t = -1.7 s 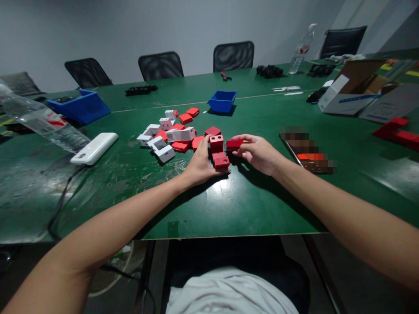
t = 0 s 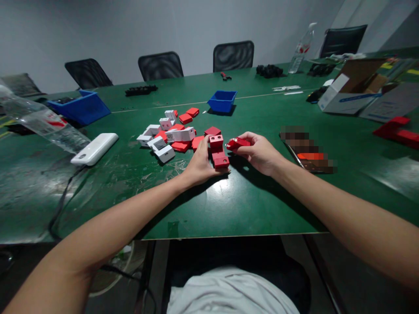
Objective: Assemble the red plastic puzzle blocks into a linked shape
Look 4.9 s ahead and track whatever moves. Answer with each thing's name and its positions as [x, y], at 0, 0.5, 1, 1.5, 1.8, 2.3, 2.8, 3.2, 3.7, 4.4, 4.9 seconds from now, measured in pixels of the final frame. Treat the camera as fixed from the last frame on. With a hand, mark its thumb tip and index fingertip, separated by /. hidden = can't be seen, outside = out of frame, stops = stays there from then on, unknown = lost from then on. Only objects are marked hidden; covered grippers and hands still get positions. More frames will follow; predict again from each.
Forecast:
right hand: [232, 152]/[238, 141] [228, 147]/[239, 141] [234, 139]/[242, 137] [230, 143]/[237, 138] [237, 149]/[241, 138] [235, 149]/[238, 138] [230, 144]/[232, 134] [238, 137]/[236, 134] [232, 139]/[238, 136] [236, 153]/[240, 140] [232, 153]/[230, 142]

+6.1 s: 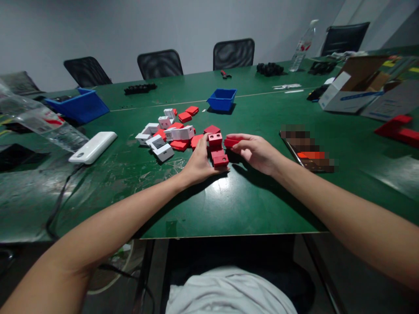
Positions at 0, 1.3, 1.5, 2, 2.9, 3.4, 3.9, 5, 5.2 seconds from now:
right hand: [231, 148]/[229, 137] [231, 144]/[235, 128] [231, 144]/[235, 127] [229, 145]/[234, 134] [239, 150]/[240, 138] [229, 145]/[234, 138] [227, 143]/[230, 142] [230, 137]/[228, 142] [223, 146]/[225, 145]

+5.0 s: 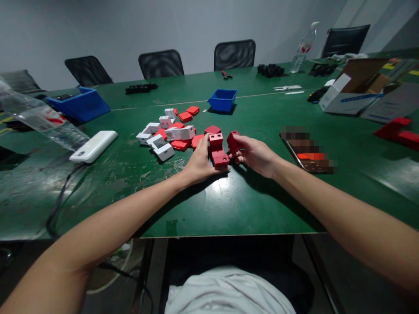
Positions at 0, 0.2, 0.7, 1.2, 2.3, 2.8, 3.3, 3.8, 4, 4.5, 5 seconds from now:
right hand: [230, 137]/[229, 142] [224, 146]/[225, 145] [224, 151]/[230, 140] [226, 153]/[232, 136] [228, 146]/[226, 138] [234, 129]/[229, 134] [228, 137]/[234, 132] [227, 135]/[231, 140] [229, 131]/[235, 140] [234, 123]/[233, 141] [236, 122]/[234, 139]

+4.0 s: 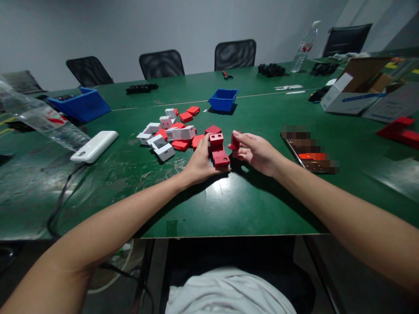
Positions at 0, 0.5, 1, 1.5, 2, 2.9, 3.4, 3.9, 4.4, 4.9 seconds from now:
right hand: [230, 131]/[235, 140] [235, 123]/[233, 141] [237, 122]/[235, 139] [229, 143]/[236, 137] [232, 151]/[235, 139] [229, 152]/[234, 137] [234, 154]/[238, 143] [239, 143]/[237, 136] [230, 152]/[237, 140] [230, 135]/[239, 138]

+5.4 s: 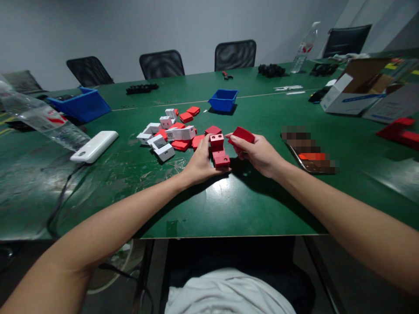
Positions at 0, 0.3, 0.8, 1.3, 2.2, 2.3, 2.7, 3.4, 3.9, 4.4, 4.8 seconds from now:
flat red square puzzle block: [242, 138] [236, 140] [230, 143] [226, 146] [229, 141] [227, 143] [227, 147] [225, 148] [227, 147] [228, 150] [227, 151]
right hand: [229, 137]/[230, 142] [232, 131]/[229, 140] [229, 142]/[227, 135] [225, 157]/[227, 132] [230, 139]/[230, 132] [228, 143]/[228, 133] [227, 145]/[226, 135] [224, 146]/[226, 136] [224, 141]/[227, 136] [225, 147]/[222, 135] [223, 145]/[222, 139]

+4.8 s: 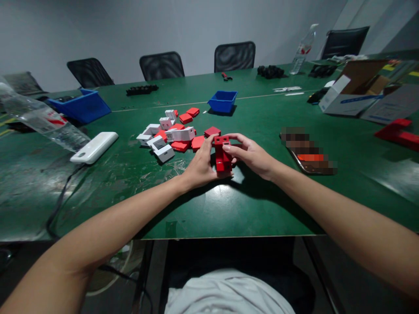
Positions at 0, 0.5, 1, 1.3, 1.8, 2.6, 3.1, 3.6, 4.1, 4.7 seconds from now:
flat red square puzzle block: [212, 132] [212, 132] [212, 132] [212, 132] [215, 134] [236, 155] [232, 140] [233, 143] [235, 140] [235, 140]
left hand: [232, 176]/[222, 135] [230, 169]/[213, 144] [232, 174]/[217, 144] [233, 174]/[219, 145] [233, 176]/[220, 146] [231, 175]/[216, 137] [226, 167]/[213, 132] stops
right hand: [222, 147]/[221, 140] [228, 149]/[223, 146] [229, 145]/[222, 139] [231, 151]/[216, 131] [225, 150]/[215, 136] [235, 163]/[228, 149] [233, 130]/[231, 139] [228, 151]/[226, 139] [229, 147]/[231, 140] [226, 149]/[234, 135]

